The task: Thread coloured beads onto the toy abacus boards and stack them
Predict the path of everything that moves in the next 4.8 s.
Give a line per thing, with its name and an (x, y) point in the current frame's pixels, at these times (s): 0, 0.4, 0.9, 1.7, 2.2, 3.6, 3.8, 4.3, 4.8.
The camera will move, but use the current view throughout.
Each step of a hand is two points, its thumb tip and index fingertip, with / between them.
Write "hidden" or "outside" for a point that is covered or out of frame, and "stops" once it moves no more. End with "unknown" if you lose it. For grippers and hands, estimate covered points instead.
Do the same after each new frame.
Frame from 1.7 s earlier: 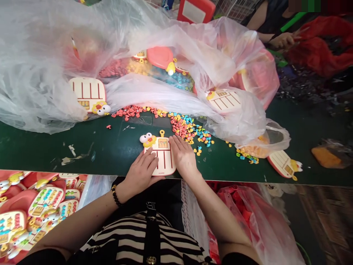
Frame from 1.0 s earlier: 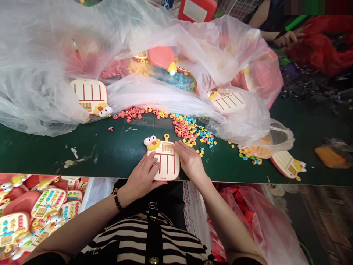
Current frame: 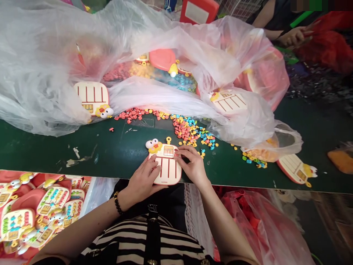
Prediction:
cream duck abacus board: (165, 163) (165, 163) (165, 160) (162, 160) (161, 160) (157, 158) stops
small red bead: (176, 152) (158, 156) hidden hidden hidden hidden hidden hidden hidden
left hand: (167, 183)/(163, 168) (166, 182)/(162, 168) (171, 181)/(164, 155) (167, 179)/(155, 154) (164, 177)/(155, 162) (163, 175)/(160, 155) (163, 174)/(160, 156) (163, 174)/(160, 156) (164, 174)/(158, 152)
right hand: (176, 155)/(173, 153) (164, 157)/(159, 155) (183, 134)/(178, 134) (171, 155)/(168, 143) (168, 161)/(167, 149) (179, 128)/(175, 122) (175, 128)/(171, 127) (167, 140)/(163, 140) (165, 154)/(157, 149)

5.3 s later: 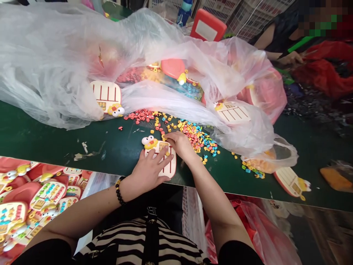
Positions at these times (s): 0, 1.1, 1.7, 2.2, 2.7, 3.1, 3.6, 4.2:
small yellow bead: hidden hidden (171, 146) (172, 157) stops
small yellow bead: hidden hidden hidden hidden (199, 149) (169, 143) (168, 151) (168, 155)
left hand: (167, 175)/(172, 155) (167, 177)/(161, 162) (167, 176)/(161, 162) (166, 176)/(162, 162) (173, 182)/(176, 157) (173, 179)/(173, 156) (162, 176)/(162, 158) (164, 182)/(164, 157)
right hand: (166, 137)/(161, 138) (173, 151)/(166, 147) (172, 147)/(168, 145) (197, 149)/(194, 147) (198, 149)/(195, 147) (170, 143)/(164, 143) (167, 160)/(161, 152) (193, 147)/(189, 146)

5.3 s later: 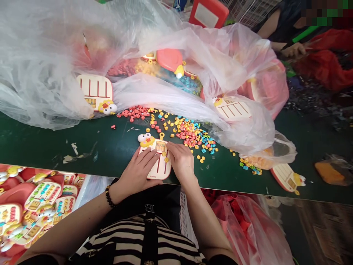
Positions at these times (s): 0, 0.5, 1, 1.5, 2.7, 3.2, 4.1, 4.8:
small yellow bead: (166, 160) (158, 165) (151, 169) (149, 172) hidden hidden hidden hidden
right hand: (169, 148)/(163, 144) (154, 165)/(153, 153) (162, 164)/(161, 151) (157, 155)/(155, 145) (184, 136)/(180, 132) (194, 123)/(189, 118) (174, 139)/(174, 142) (178, 141)/(174, 133)

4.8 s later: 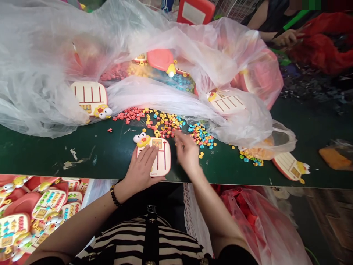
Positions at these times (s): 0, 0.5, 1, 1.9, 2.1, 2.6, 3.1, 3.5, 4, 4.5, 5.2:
small blue bead: hidden (167, 138) (162, 145) (153, 150) (154, 151) hidden hidden hidden (157, 162) stops
left hand: (163, 173)/(158, 149) (162, 175)/(163, 155) (161, 173)/(159, 158) (163, 176)/(160, 161) (162, 175)/(161, 160) (162, 172)/(156, 148) (162, 173)/(158, 149) (161, 174)/(161, 153) (160, 173)/(159, 152) stops
right hand: (174, 139)/(170, 131) (171, 135)/(168, 134) (162, 154)/(158, 143) (186, 139)/(184, 138) (166, 139)/(161, 138) (161, 160)/(158, 146) (160, 159)/(157, 145) (163, 157)/(160, 143) (162, 149)/(158, 147) (181, 131)/(178, 131) (162, 140)/(159, 138)

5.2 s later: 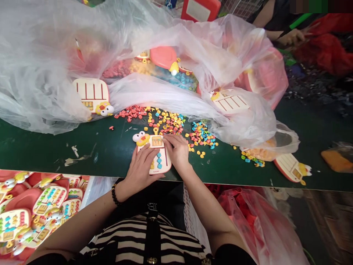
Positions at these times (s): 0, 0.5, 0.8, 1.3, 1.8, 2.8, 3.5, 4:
small green bead: hidden hidden hidden hidden hidden (162, 136) (164, 145) (167, 163)
right hand: (164, 138)/(161, 137) (172, 153)/(167, 147) (219, 137)/(218, 132) (209, 128)/(200, 119) (191, 124)/(186, 119) (163, 140)/(156, 138) (166, 143)/(162, 145) (168, 142)/(157, 135)

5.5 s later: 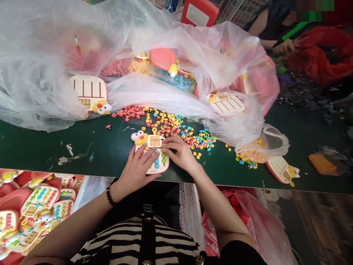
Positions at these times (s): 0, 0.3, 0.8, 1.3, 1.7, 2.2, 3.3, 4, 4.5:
small green bead: hidden (183, 120) (175, 128) (164, 146) stops
small yellow peg: hidden hidden hidden (176, 142) (172, 142) (165, 137) stops
right hand: (168, 141)/(165, 143) (185, 123)/(183, 121) (175, 128)/(172, 127) (181, 138)/(178, 138) (172, 140)/(173, 142) (166, 137)/(163, 137) (162, 137)/(163, 139) (159, 136)/(165, 138) (166, 139)/(163, 140)

